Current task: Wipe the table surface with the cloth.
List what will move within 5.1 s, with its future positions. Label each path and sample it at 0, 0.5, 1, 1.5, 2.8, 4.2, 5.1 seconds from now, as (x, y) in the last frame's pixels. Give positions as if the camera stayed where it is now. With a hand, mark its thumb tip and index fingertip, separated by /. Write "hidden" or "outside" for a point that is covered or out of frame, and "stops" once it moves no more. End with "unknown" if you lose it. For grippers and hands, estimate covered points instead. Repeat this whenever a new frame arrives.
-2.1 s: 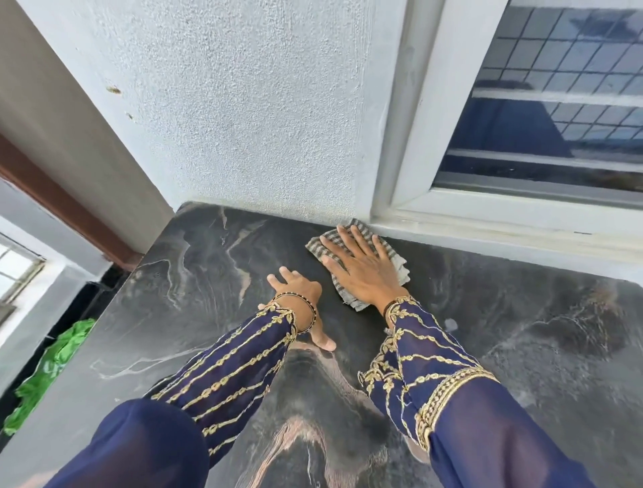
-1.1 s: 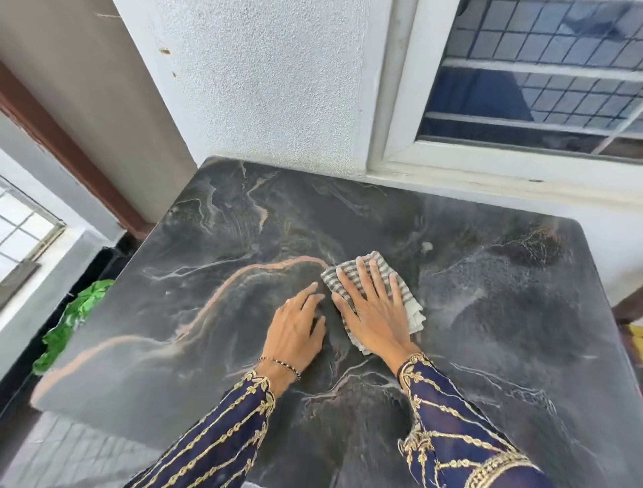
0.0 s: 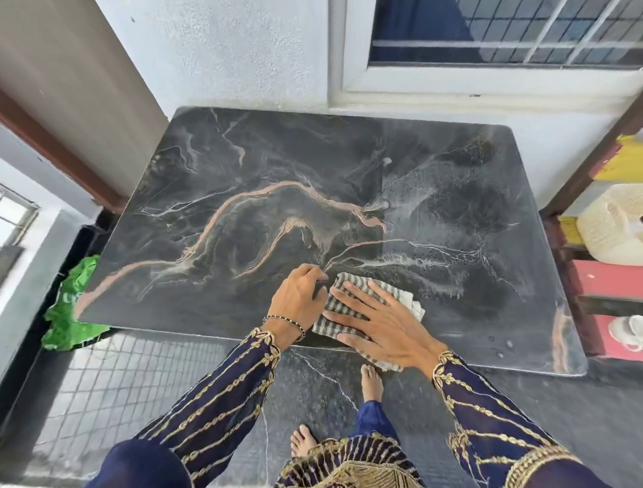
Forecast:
striped grey cloth: (368, 317) (388, 229) (386, 152) (385, 129) (423, 252) (474, 256) (454, 138)
left hand: (322, 287)/(325, 280) (346, 231)/(348, 217) (368, 190)/(329, 150) (364, 192)/(327, 148) (376, 254)/(379, 231) (420, 258)/(427, 248) (450, 191)/(406, 153)
right hand: (343, 334)/(327, 307) (360, 239)/(347, 219) (367, 156)/(356, 142) (364, 131)/(358, 113) (394, 258)/(387, 232) (449, 265)/(433, 242) (435, 140)/(425, 125)

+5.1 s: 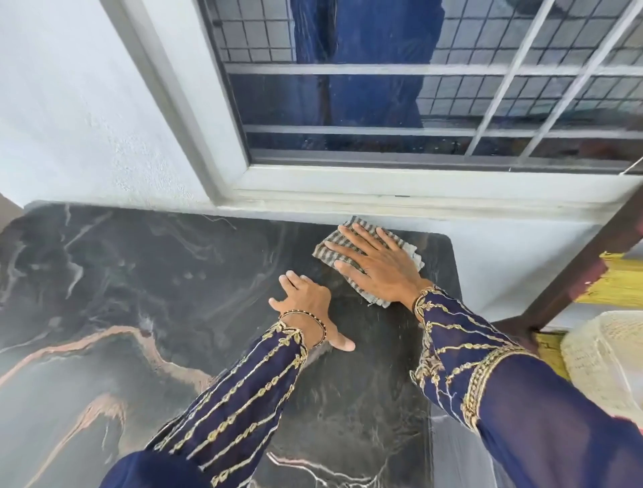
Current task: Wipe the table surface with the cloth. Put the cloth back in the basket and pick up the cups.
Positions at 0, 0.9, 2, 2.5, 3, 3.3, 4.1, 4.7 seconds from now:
striped grey cloth: (368, 260) (426, 270) outside outside outside outside outside outside
left hand: (350, 350)/(302, 279) (350, 352)/(311, 295) outside outside outside outside outside outside
right hand: (341, 263)/(331, 238) (396, 258)/(406, 233) outside outside outside outside outside outside

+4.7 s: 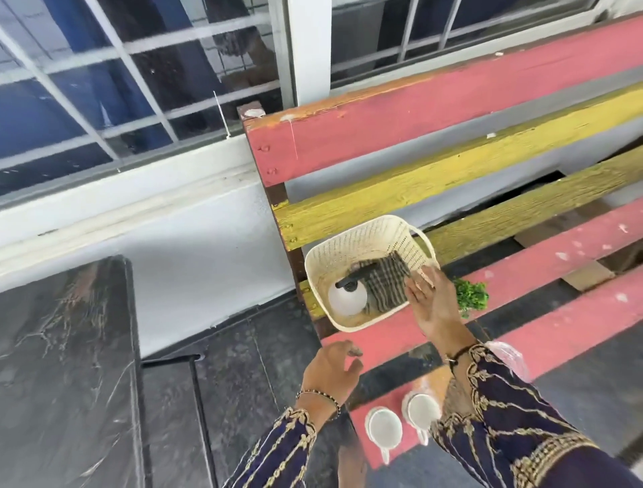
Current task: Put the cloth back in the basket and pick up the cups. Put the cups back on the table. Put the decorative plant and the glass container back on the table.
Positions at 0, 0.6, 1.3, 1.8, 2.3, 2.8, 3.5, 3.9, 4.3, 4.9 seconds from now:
white cup: (384, 429) (383, 428) (354, 412) outside outside outside outside outside stops
white cup: (422, 412) (420, 408) (387, 399) outside outside outside outside stops
left hand: (357, 356)/(361, 350) (380, 425)/(367, 407) (337, 412)/(333, 394) outside outside outside outside outside outside/(237, 483) (452, 335)/(454, 309)
right hand: (427, 269)/(420, 268) (406, 413)/(418, 388) (368, 420)/(388, 377) outside outside outside outside outside outside/(304, 456) (466, 385)/(490, 355)

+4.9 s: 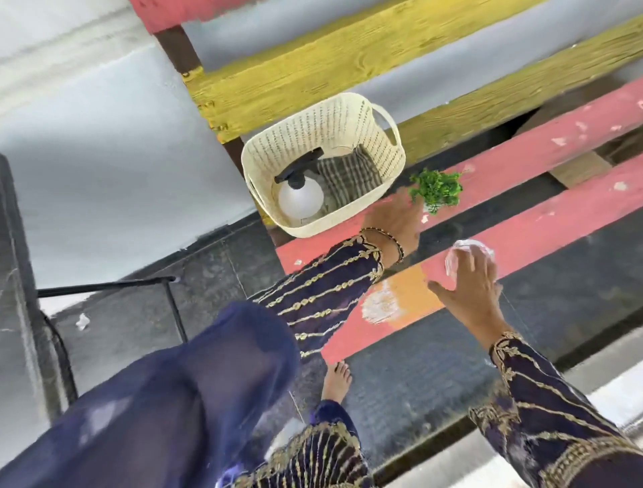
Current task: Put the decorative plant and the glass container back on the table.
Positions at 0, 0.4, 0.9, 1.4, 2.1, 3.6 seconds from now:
small green plant in white pot: (436, 189) (442, 189) (426, 231) (243, 299) outside outside
clear glass container: (469, 261) (465, 260) (444, 271) (290, 332) outside outside
left hand: (409, 229)/(414, 199) (434, 200)/(452, 181) (416, 240)/(415, 221) (207, 354)/(210, 310) outside outside
right hand: (428, 284)/(457, 253) (439, 275)/(464, 238) (417, 288)/(439, 250) (255, 358)/(282, 287) outside outside

